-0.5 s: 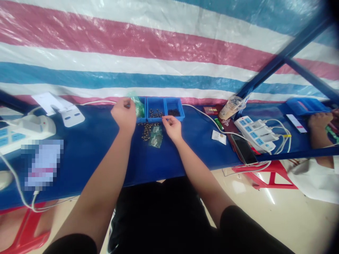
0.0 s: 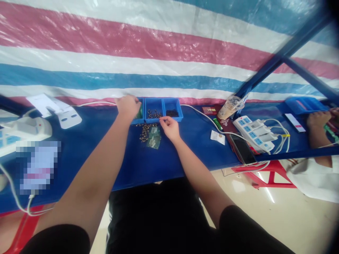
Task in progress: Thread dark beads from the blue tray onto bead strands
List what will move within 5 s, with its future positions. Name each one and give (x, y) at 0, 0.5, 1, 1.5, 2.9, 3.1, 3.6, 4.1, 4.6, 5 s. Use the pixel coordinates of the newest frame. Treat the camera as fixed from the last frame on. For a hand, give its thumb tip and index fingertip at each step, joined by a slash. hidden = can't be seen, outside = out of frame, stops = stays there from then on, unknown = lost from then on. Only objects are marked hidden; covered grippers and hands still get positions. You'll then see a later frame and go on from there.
green plastic bags: (139, 111) (133, 110) stops
dark bead strand: (165, 121) (165, 121) (165, 122) (155, 124) stops
left hand: (139, 103)/(137, 102) (136, 129)/(136, 125) (135, 129)/(134, 127) (150, 126)/(152, 126) (152, 128)/(153, 124) stops
right hand: (161, 120)/(160, 120) (161, 121)/(160, 122) (162, 122)/(161, 122) (157, 126)/(156, 124) (157, 125)/(156, 126) stops

